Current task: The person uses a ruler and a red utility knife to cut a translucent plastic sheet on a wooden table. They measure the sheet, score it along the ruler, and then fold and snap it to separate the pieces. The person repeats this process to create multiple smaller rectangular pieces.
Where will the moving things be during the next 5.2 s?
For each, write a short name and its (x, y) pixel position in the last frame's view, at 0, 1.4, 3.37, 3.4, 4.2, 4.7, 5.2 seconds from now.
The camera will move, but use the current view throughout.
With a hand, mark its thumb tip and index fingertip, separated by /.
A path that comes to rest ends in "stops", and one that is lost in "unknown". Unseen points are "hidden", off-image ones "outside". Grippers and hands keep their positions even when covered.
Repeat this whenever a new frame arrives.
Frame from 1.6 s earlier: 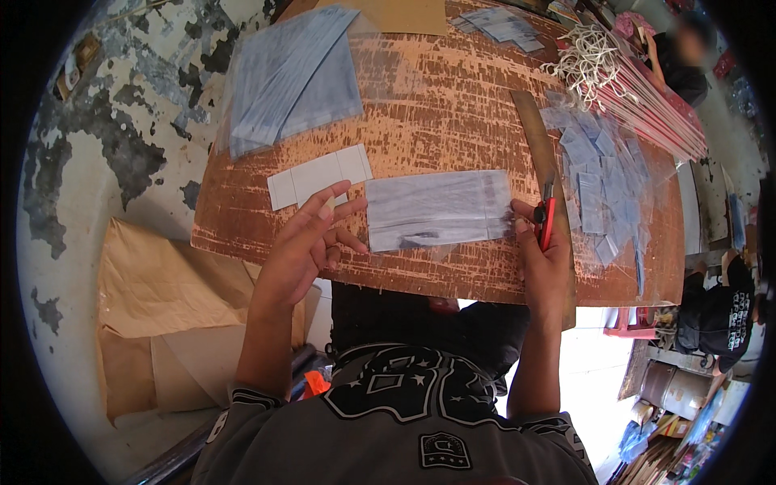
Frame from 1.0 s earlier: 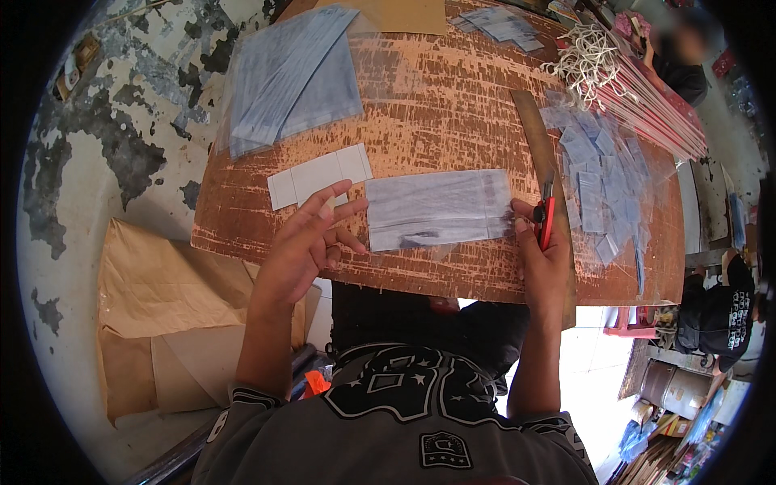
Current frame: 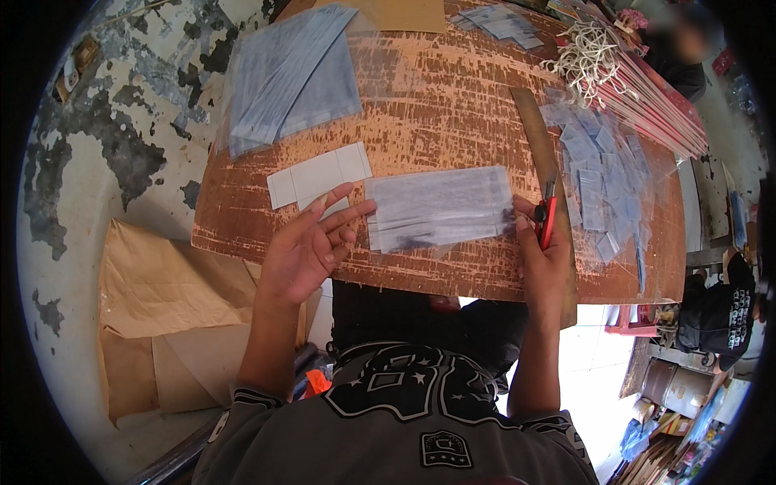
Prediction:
red utility knife: (549, 215) (531, 217) (534, 216) (533, 216) (524, 219) (513, 219) (526, 219)
left hand: (315, 202)/(350, 188) (334, 222)/(351, 194) (338, 226)/(351, 194) (338, 226)/(350, 195) (339, 225)/(347, 198) (323, 222)/(331, 191) (331, 217)/(336, 190)
right hand: (521, 221)/(521, 205) (514, 224)/(509, 206) (510, 224)/(507, 204) stops

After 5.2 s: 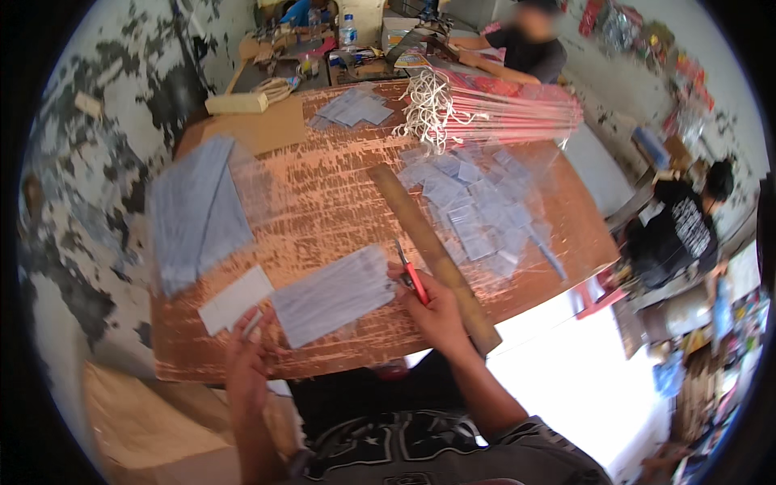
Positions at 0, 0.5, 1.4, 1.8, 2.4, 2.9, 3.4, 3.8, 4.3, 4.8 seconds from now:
red utility knife: (413, 278) (423, 275) (428, 271) (431, 267) (433, 264) (436, 264) (437, 264) (436, 264) (431, 265) (436, 261)
right hand: (399, 291)/(393, 272) (403, 290)/(396, 275) (405, 285)/(404, 264) (405, 284)/(404, 266) (408, 283)/(412, 257) (410, 284)/(414, 258) (411, 285)/(415, 257) (410, 283)/(410, 261) (406, 282)/(405, 263) (412, 281)/(413, 254)

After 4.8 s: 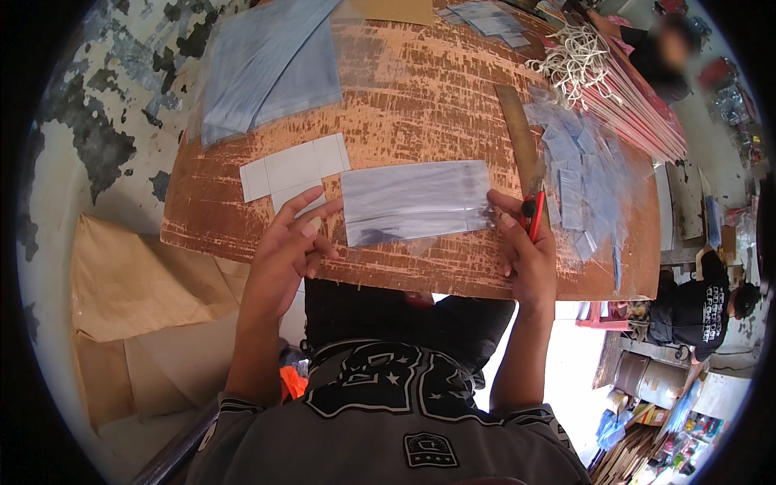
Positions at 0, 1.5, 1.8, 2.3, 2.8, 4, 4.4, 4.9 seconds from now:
red utility knife: (537, 212) (574, 210) (579, 208) (570, 204) (574, 215) (579, 221) stops
left hand: (312, 229)/(318, 192) (304, 219)/(311, 193) (313, 222)/(322, 192) (434, 395)/(475, 368) (452, 424)/(474, 414) (406, 188)/(400, 168) (413, 179)/(392, 165) (418, 181)/(389, 167)
right hand: (507, 220)/(513, 193) (555, 215)/(564, 201) (574, 216)/(584, 206) (564, 213)/(578, 200) (576, 226)/(591, 211) (436, 265)/(432, 240) (435, 269)/(431, 243) (432, 270)/(430, 243)

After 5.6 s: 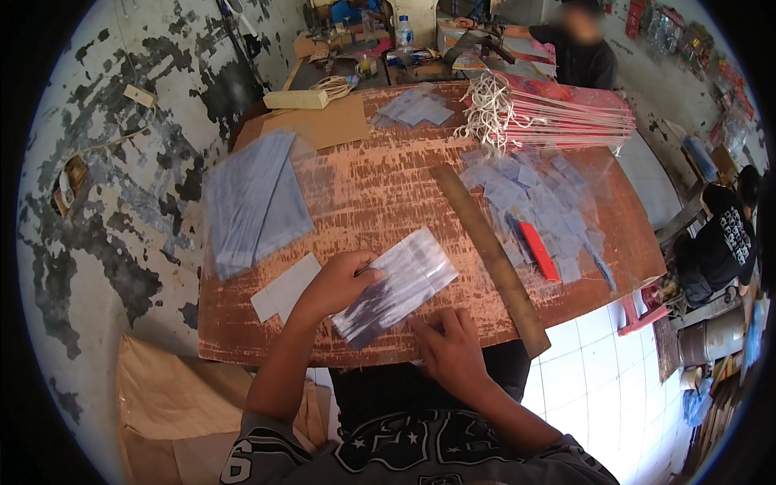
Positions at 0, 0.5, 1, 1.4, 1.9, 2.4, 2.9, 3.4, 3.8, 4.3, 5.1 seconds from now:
stack of translucent rectangular plastic sheets: (394, 287) (391, 254) (398, 264) (394, 270) (397, 273) (397, 273) (398, 275) (417, 281) (453, 257) (445, 247) (437, 255)
left hand: (383, 273)/(378, 265) (364, 258)/(367, 253) (378, 281)/(376, 268) (377, 275)/(374, 249) (385, 279)/(384, 260) (386, 281)/(381, 263) (387, 282)/(384, 265) (397, 285)/(400, 272) (403, 272)/(405, 246) (380, 269)/(396, 245) (371, 274)/(378, 253)
right hand: (424, 344)/(413, 321) (427, 298)/(433, 270) (432, 286)/(429, 277) (430, 281)/(427, 269) (423, 278)/(418, 261) (422, 281)/(415, 267) (419, 288)/(416, 267) (432, 308)/(437, 295) (459, 287)/(451, 276) (468, 270)/(453, 261) (450, 287)/(437, 276)

